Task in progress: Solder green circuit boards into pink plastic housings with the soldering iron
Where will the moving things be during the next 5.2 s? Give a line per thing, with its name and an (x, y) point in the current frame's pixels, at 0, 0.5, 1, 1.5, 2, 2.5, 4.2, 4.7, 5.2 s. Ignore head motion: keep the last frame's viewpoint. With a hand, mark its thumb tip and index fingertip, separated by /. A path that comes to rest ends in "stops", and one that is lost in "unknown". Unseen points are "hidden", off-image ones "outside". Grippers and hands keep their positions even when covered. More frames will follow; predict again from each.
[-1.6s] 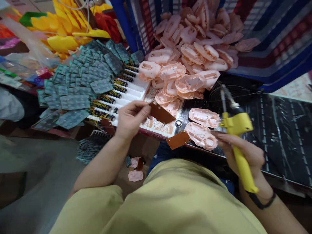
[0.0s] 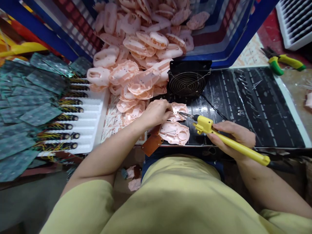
yellow soldering iron: (209, 128) (205, 128) (215, 122) (211, 124) (207, 117) (216, 113) hidden (193, 124) (197, 128)
pink plastic housing: (134, 113) (134, 113) (134, 113) (134, 113) (134, 113) (134, 113) (165, 122) (183, 126) (182, 130)
pink plastic housing: hidden hidden hidden hidden hidden hidden hidden (148, 80) (155, 127)
left hand: (171, 113)/(170, 114) (171, 113)/(170, 114) (171, 112)/(170, 114) (170, 110)/(171, 109) (170, 110)/(170, 110) (169, 110)/(170, 111) (166, 146)/(167, 134) (136, 97)/(141, 86) (165, 141)/(167, 138)
right hand: (207, 133)/(211, 129) (205, 134)/(210, 135) (214, 128)/(227, 112) (209, 129)/(215, 127) (206, 124)/(211, 120) (215, 119)/(220, 116) unknown

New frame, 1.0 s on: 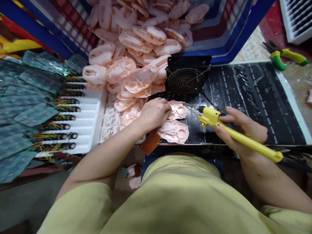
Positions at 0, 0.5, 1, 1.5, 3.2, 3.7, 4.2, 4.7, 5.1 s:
yellow soldering iron: (214, 120) (210, 122) (207, 115) (216, 111) hidden (192, 122) (196, 126) (202, 118) (184, 110)
pink plastic housing: (132, 112) (132, 112) (132, 112) (132, 112) (164, 121) (182, 124) (181, 129) (184, 117) (170, 115)
pink plastic housing: hidden hidden hidden hidden hidden (146, 77) (154, 125) (163, 119) (168, 134)
left hand: (170, 110)/(169, 112) (169, 108)/(170, 107) (169, 109)/(169, 108) (168, 109)/(169, 109) (165, 145)/(166, 132) (134, 96)/(139, 84) (164, 140)/(166, 137) (159, 140)/(164, 129) (172, 148)/(178, 141)
right hand: (214, 126)/(227, 110) (209, 127)/(215, 125) (206, 122)/(211, 118) (214, 117)/(220, 114) unknown

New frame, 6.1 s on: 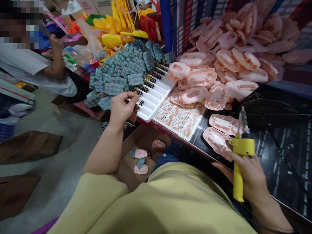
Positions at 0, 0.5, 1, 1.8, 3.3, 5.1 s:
yellow soldering iron: (242, 150) (279, 161) (279, 171) (280, 186) outside hidden
pink plastic housing: (219, 142) (219, 142) (227, 142) (228, 142) (227, 144) (222, 142)
brown-backed green circuit board: (133, 116) (190, 126) hidden hidden hidden (197, 140)
left hand: (139, 96)/(138, 98) (216, 116)/(208, 117) (219, 137)/(218, 138) (221, 140)/(217, 140) (219, 138)/(216, 139) (138, 116)/(139, 112)
right hand: (217, 160)/(223, 151) (247, 160)/(253, 161) unknown

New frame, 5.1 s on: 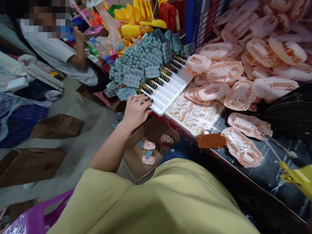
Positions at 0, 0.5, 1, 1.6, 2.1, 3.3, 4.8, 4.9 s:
yellow soldering iron: hidden hidden outside (287, 130) outside outside outside outside
pink plastic housing: (250, 125) (250, 125) (250, 125) (250, 125) (250, 125) (250, 125) (256, 136) (255, 135)
brown-backed green circuit board: hidden hidden (192, 112) (251, 126) (266, 130) (310, 154) hidden hidden
brown-backed green circuit board: hidden hidden (183, 111) (232, 122) (201, 108) stops
left hand: (151, 109)/(153, 105) (142, 99)/(141, 101) (203, 82)/(192, 84) (266, 101)/(249, 101) (230, 94)/(235, 88) (298, 139)/(270, 130) (247, 129)/(246, 130) (248, 130)/(247, 130)

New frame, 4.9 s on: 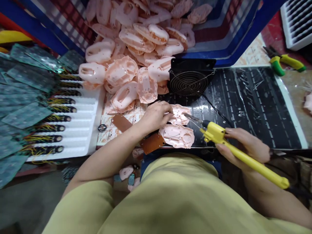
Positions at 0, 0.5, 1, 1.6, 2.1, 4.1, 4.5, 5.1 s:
yellow soldering iron: (218, 136) (205, 134) (215, 130) (213, 128) (208, 127) hidden (228, 134) (230, 134)
pink plastic housing: (177, 114) (179, 114) (179, 115) (179, 114) (181, 114) (153, 134) (153, 134) (123, 163)
brown-backed green circuit board: hidden hidden hidden hidden hidden (152, 134) (152, 142) (120, 170)
left hand: (171, 114)/(172, 114) (172, 115)/(172, 115) (172, 115)/(172, 113) (171, 113)/(171, 111) (172, 113)/(170, 114) (152, 139)/(147, 124) (115, 154)/(120, 145) (117, 166)/(125, 155)
right hand: (216, 141)/(225, 131) (203, 141)/(209, 142) (211, 138)/(220, 128) (211, 134)/(220, 123) (205, 135)/(213, 134) unknown

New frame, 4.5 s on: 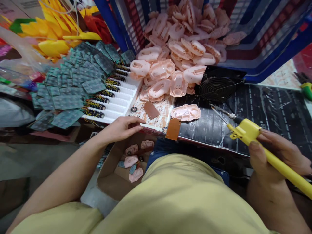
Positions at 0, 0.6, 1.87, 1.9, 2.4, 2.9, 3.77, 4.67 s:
yellow soldering iron: (250, 134) (252, 132) (257, 127) (253, 126) (213, 124) (232, 133) (225, 138) (214, 133)
pink plastic housing: (186, 112) (163, 126) hidden hidden hidden hidden hidden hidden
brown-backed green circuit board: (173, 129) (144, 142) hidden hidden hidden hidden hidden hidden
pink plastic housing: (178, 84) (178, 84) (178, 84) (178, 84) (192, 123) (207, 130) (200, 134) (192, 131)
pink plastic housing: hidden hidden (176, 96) (175, 95) (181, 96) (173, 126) (189, 115) (181, 113)
left hand: (144, 127)/(146, 124) (144, 137)/(149, 132) (173, 95)/(173, 99) (171, 95)/(171, 101) (178, 94)/(177, 98) (179, 115)/(181, 117) (182, 108)/(182, 105) (148, 101)/(146, 98)
right hand: (244, 139)/(263, 132) (247, 137)/(270, 130) (233, 137)/(236, 129) (228, 136)/(227, 131) (206, 133)/(202, 128) (221, 142)/(216, 136) (213, 147)/(210, 141) (202, 142)/(200, 136)

